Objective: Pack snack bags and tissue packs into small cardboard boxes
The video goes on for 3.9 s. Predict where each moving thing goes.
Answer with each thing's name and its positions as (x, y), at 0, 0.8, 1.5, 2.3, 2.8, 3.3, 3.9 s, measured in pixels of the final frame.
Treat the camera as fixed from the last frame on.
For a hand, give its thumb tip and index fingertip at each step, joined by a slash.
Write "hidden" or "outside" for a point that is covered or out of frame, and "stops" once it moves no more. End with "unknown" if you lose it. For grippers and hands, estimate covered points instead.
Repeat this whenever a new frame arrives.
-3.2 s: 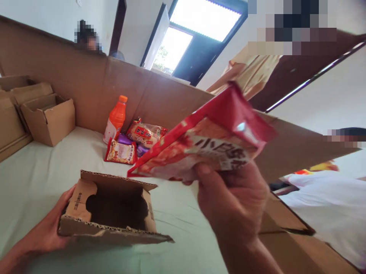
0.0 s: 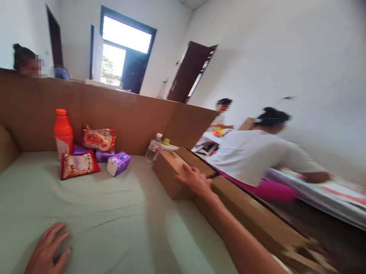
purple tissue pack: (118, 164) (118, 164) (118, 164) (118, 164) (117, 171) (79, 212) (57, 241)
small cardboard box: outside outside outside (66, 226) (74, 231) (49, 240) (70, 229)
left hand: (65, 245)/(70, 236) (51, 242)/(58, 224) outside outside outside/(28, 215) outside/(23, 218) outside/(23, 218)
right hand: (178, 173)/(183, 165) (108, 221)/(104, 213) (88, 235)/(83, 221) (116, 197)/(114, 183) (121, 172)/(117, 165) (80, 229)/(76, 210) (62, 243)/(55, 223)

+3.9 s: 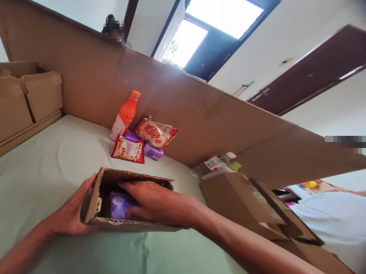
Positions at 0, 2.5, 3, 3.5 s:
small cardboard box: (133, 202) (268, 267) hidden hidden
small cardboard box: (13, 108) (13, 108) (13, 108) outside
left hand: (100, 222)/(98, 173) (125, 217)/(129, 205) outside outside
right hand: (128, 211)/(119, 190) outside unknown

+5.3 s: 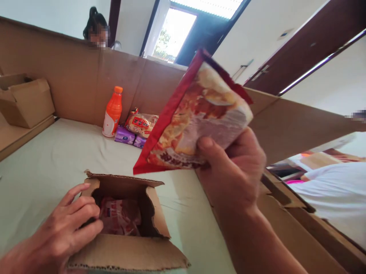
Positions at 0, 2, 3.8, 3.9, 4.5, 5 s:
small red and cream snack bag: (194, 122) (117, 208) hidden hidden hidden hidden
small cardboard box: (126, 222) (122, 201) (191, 170) (199, 170) (193, 167) (193, 167)
left hand: (79, 248)/(103, 233) (88, 228)/(95, 229) unknown
right hand: (200, 139)/(206, 133) (151, 210)/(150, 206) (202, 180)/(211, 169) (206, 175)/(217, 168) (130, 185)/(132, 175) (102, 187)/(103, 176)

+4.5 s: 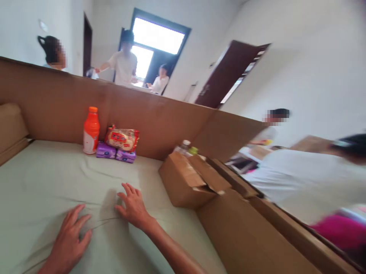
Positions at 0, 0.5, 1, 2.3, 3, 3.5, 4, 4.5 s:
rice cracker bag: (122, 138) (122, 138) (122, 138) (125, 139) (113, 141) (97, 201) (105, 197) (105, 197)
small cardboard box: (10, 126) (10, 126) (4, 133) (103, 191) (100, 203) (103, 204) (103, 201) (108, 207)
left hand: (87, 225)/(92, 216) outside outside (70, 216)/(89, 192) (73, 210)/(73, 206) (65, 212)/(68, 214) (66, 218)/(65, 196) (76, 208)/(74, 200)
right hand: (117, 206)/(119, 195) (88, 213)/(89, 200) (88, 212)/(88, 199) (125, 138)/(122, 133) (129, 157)/(131, 162) (107, 196)/(105, 201) (141, 209)/(137, 185) (136, 212)/(138, 184)

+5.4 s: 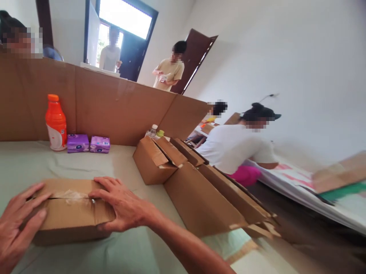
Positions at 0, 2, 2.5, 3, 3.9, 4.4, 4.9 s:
small cardboard box: (73, 211) (175, 202) stops

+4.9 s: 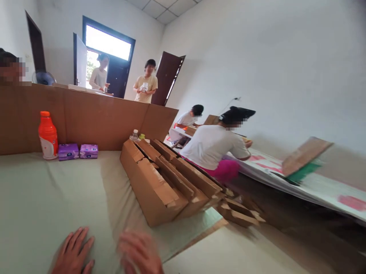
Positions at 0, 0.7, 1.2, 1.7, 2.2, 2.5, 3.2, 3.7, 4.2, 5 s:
rice cracker bag: hidden hidden (103, 227) (103, 227) (94, 252) (106, 238) (145, 198) (164, 177) (139, 162) (68, 156)
small cardboard box: (156, 192) (151, 192) (105, 255) (116, 268) (112, 241) (121, 237) (158, 200) (159, 194) (162, 205) (162, 205)
left hand: (89, 256)/(94, 239) (90, 258)/(94, 241) outside/(55, 220) outside/(59, 228) outside/(63, 223) (84, 271)/(79, 209) (162, 234)/(144, 196) (161, 224)/(145, 193) (118, 222)/(113, 193) (50, 210)/(54, 203)
right hand: (136, 245)/(127, 237) (155, 195)/(157, 182) outside/(125, 260) (122, 244)/(110, 239) (113, 247)/(115, 254) (123, 233)/(126, 238) (160, 187)/(159, 192) (156, 173)/(160, 180) (147, 156)/(144, 162) (83, 138)/(84, 143)

